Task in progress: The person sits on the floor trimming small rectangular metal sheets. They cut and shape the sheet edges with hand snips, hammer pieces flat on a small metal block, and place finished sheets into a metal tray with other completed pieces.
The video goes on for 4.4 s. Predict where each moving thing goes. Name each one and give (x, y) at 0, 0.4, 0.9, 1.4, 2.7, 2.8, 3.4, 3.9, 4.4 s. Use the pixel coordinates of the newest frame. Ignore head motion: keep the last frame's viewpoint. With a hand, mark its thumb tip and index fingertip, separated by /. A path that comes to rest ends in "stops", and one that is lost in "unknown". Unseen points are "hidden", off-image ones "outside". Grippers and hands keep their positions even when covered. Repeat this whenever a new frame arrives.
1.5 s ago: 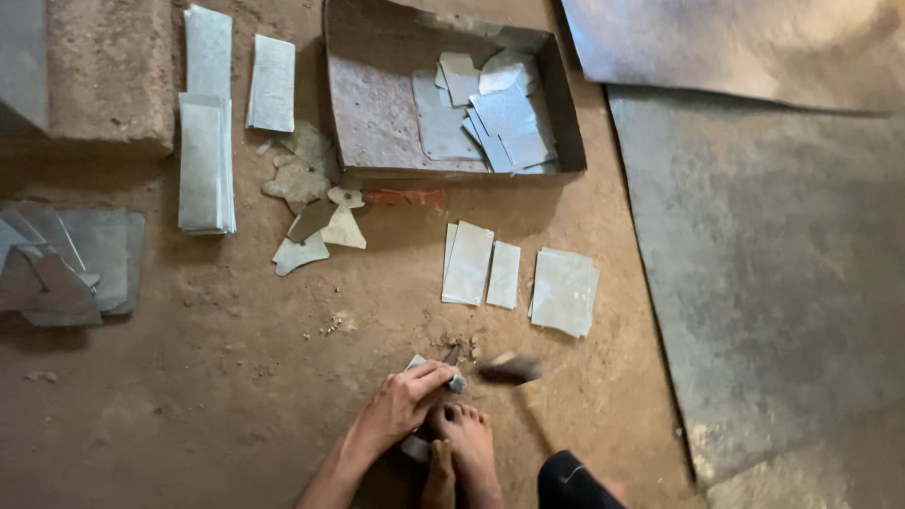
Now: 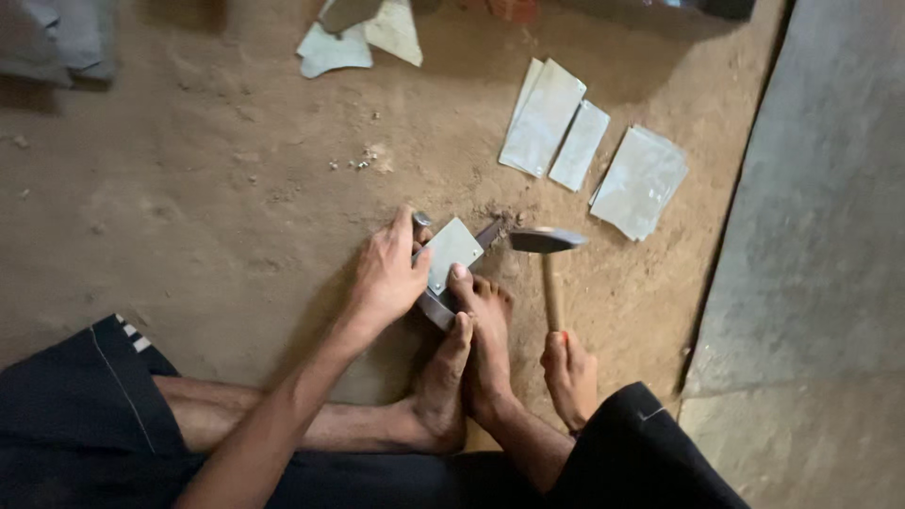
hammer with red-tipped wooden handle: (552, 294) (574, 287) stops
steel punch: (420, 226) (392, 203) (321, 180) (334, 197) (342, 191) (337, 176) (400, 191) (431, 191) (404, 177)
small rectangular metal plate with holes: (451, 252) (465, 207) (476, 106) stops
bunch of rectangular metal sheets: hidden hidden hidden hidden outside outside (539, 233) (535, 225) (514, 222)
left hand: (429, 247)/(415, 218) (436, 218)/(418, 214) (366, 180)/(351, 186) (360, 172)/(339, 190) (364, 175)/(350, 189) (376, 160)/(356, 175) (488, 233)/(429, 205) (496, 226)/(479, 206) (480, 234)/(442, 202)
right hand: (453, 302)/(447, 288) (518, 268)/(523, 242) (535, 140)/(564, 106) outside outside outside (567, 251)/(578, 206) (581, 198)/(582, 164) (576, 203)/(572, 174)

